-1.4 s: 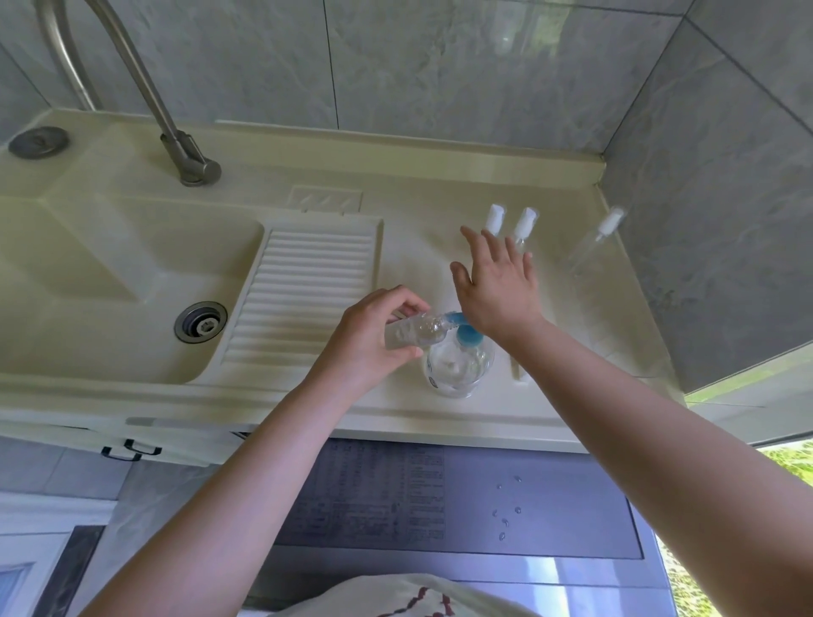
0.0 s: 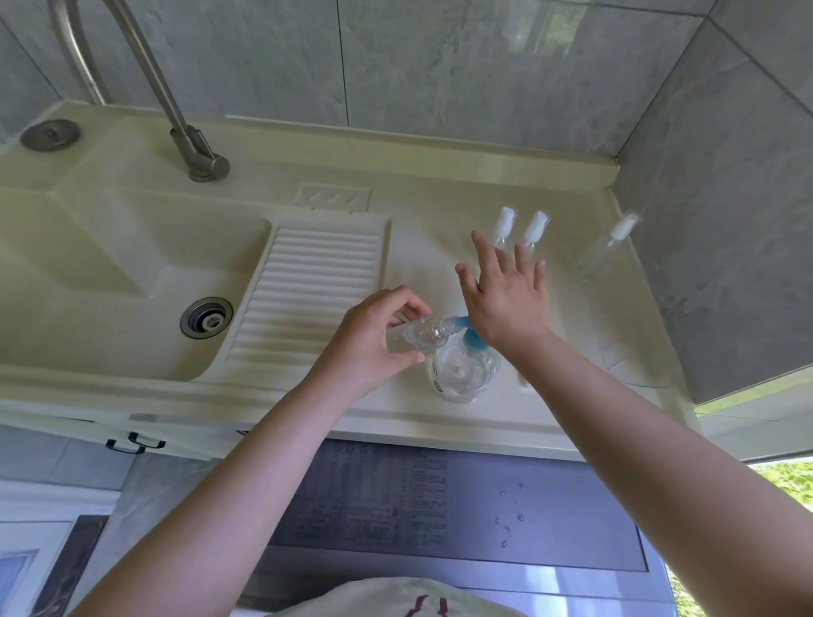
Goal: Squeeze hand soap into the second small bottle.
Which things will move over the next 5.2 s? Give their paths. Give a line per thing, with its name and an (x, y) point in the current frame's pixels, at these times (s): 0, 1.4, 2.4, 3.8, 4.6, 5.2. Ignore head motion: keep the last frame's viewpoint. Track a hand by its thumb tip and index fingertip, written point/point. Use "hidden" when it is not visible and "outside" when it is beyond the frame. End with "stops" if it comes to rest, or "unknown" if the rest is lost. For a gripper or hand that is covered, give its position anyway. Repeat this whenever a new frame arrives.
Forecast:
right hand: (464, 265)/(481, 231) (465, 267)/(468, 233) (464, 264)/(473, 218) (446, 275)/(457, 239) (446, 271)/(452, 239) (449, 265)/(457, 228)

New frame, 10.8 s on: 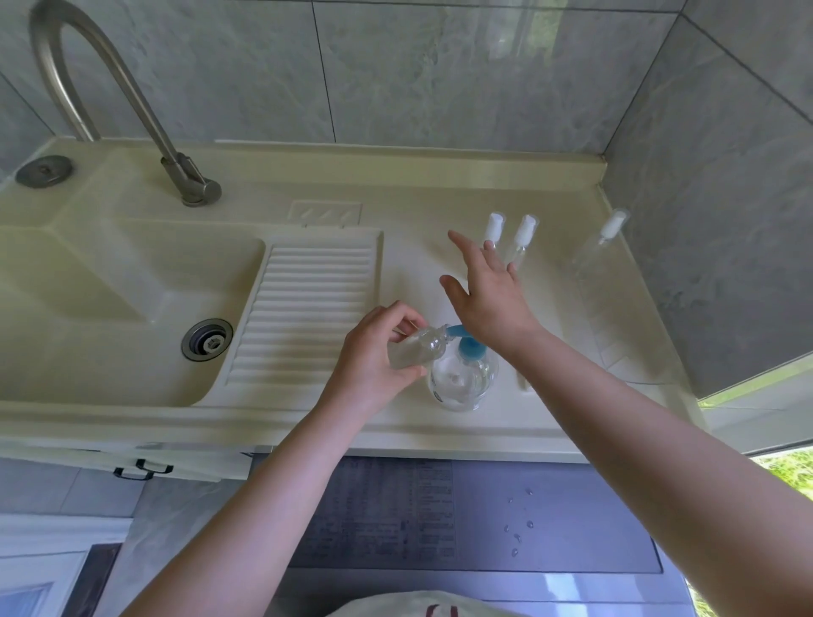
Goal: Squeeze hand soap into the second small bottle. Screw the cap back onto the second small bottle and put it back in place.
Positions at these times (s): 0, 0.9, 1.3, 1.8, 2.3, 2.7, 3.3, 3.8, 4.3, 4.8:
small clear plastic bottle: (417, 347) (403, 367) (399, 373) (419, 357) (433, 350) (431, 356) (458, 374) (496, 368) (496, 350) (490, 350)
white spray cap with tube: (523, 382) (523, 382) (539, 402) (618, 350) (770, 395) (736, 373) (600, 387) (661, 370) (595, 306) (566, 296)
left hand: (426, 372)/(424, 332) (420, 387)/(404, 344) (416, 393)/(400, 352) (438, 378)/(420, 333) (451, 375)/(437, 325) (453, 381)/(441, 332) (484, 399)/(476, 342) (520, 395)/(509, 329) (525, 360)/(502, 305) (519, 356)/(494, 300)
right hand: (447, 275)/(456, 232) (514, 371)/(511, 339) (528, 388)/(517, 376) (595, 305)/(593, 295) (624, 299)/(632, 295) (618, 296)/(619, 294) (511, 346)/(508, 288) (499, 296)/(588, 319) (690, 233)/(556, 227) (611, 280)/(562, 240)

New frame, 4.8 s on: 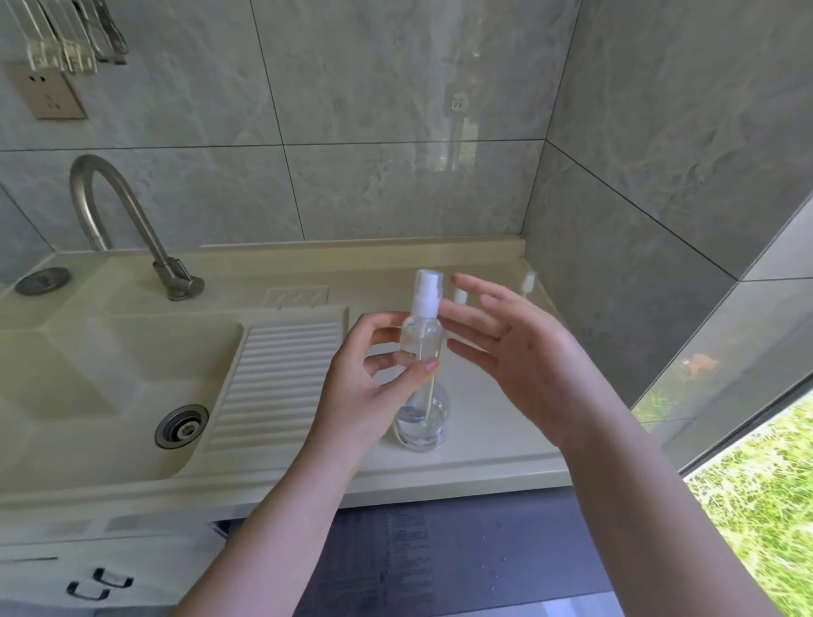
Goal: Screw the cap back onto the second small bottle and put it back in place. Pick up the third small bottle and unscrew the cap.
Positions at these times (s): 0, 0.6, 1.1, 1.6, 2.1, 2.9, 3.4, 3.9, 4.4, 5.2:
small clear plastic bottle: (418, 360) (461, 378) (528, 330) (530, 324) (523, 326) stops
white spray cap with tube: (427, 294) (475, 313) (550, 297) (545, 300) (536, 301) stops
small clear plastic bottle: (434, 321) (434, 321) (434, 321) (434, 321) (434, 321) (434, 321) (434, 321) (400, 305) (408, 329) (407, 325)
white spray cap with tube: (435, 292) (435, 292) (435, 292) (435, 292) (435, 292) (435, 292) (435, 292) (419, 268) (427, 272) (421, 251)
left hand: (438, 362)/(416, 325) (478, 385)/(458, 346) (528, 359)/(513, 317) (501, 337)/(503, 316) (500, 339)/(507, 321) (424, 302)/(429, 298) (400, 327)/(404, 320) (416, 306)/(407, 289) (424, 318)/(417, 308) (425, 316)/(413, 301)
right hand: (478, 297)/(452, 280) (460, 332)/(470, 309) (518, 331)/(523, 326) (528, 323)/(552, 316) (519, 322)/(532, 315) (485, 277)/(490, 249) (432, 301)/(432, 283) (408, 270)/(420, 243) (423, 277)/(435, 247) (406, 275)/(440, 231)

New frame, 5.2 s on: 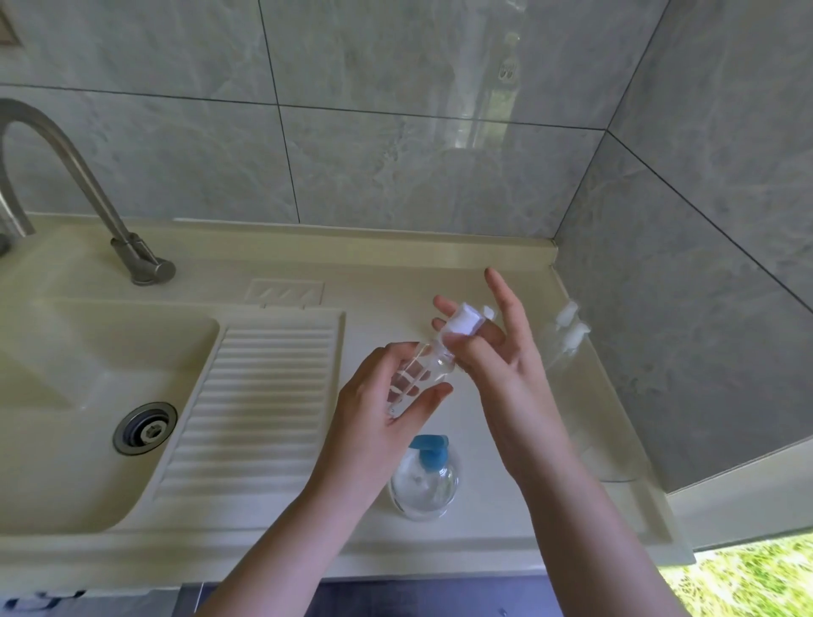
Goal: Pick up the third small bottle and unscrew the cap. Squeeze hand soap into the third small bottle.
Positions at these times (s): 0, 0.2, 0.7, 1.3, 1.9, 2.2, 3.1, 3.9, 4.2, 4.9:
small clear plastic bottle: (418, 377) (418, 373) (421, 374) (395, 375) (363, 417) (347, 443) (360, 452) (366, 444) stops
white spray cap with tube: (461, 324) (463, 322) (467, 317) (608, 298) (511, 487) (500, 489) (458, 541) stops
left hand: (447, 386)/(432, 360) (447, 383)/(434, 358) (449, 385)/(435, 357) (419, 386)/(407, 361) (390, 433)/(375, 404) (372, 460)/(358, 428) (371, 485)/(360, 438) (379, 484)/(366, 436) (381, 485)/(370, 438) (386, 481)/(375, 435)
right hand: (429, 336)/(480, 268) (435, 336)/(479, 272) (430, 329)/(489, 269) (587, 298)/(629, 267) (503, 482)/(506, 472) (491, 485)/(498, 473) (411, 382)/(403, 397) (410, 382)/(405, 391) (402, 379)/(405, 369) (417, 370)/(407, 347)

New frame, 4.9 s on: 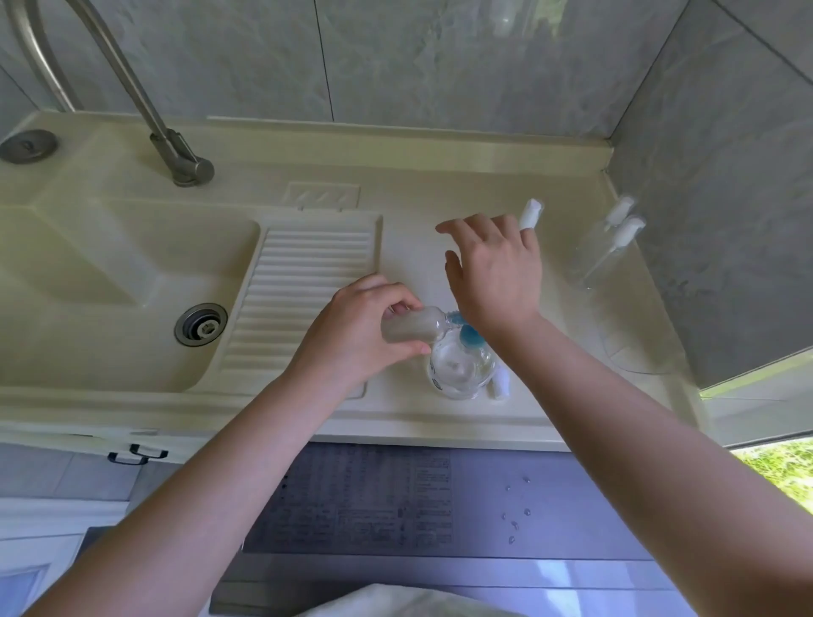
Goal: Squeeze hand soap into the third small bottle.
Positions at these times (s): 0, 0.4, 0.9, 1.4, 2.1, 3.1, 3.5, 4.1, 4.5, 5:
right hand: (461, 258)/(451, 235) (479, 258)/(463, 221) (494, 242)/(465, 201) (495, 254)/(465, 210) (490, 259)/(472, 217) (480, 251)/(475, 215) (489, 256)/(476, 215) (489, 257)/(475, 211) (490, 261)/(474, 220) (493, 267)/(479, 229)

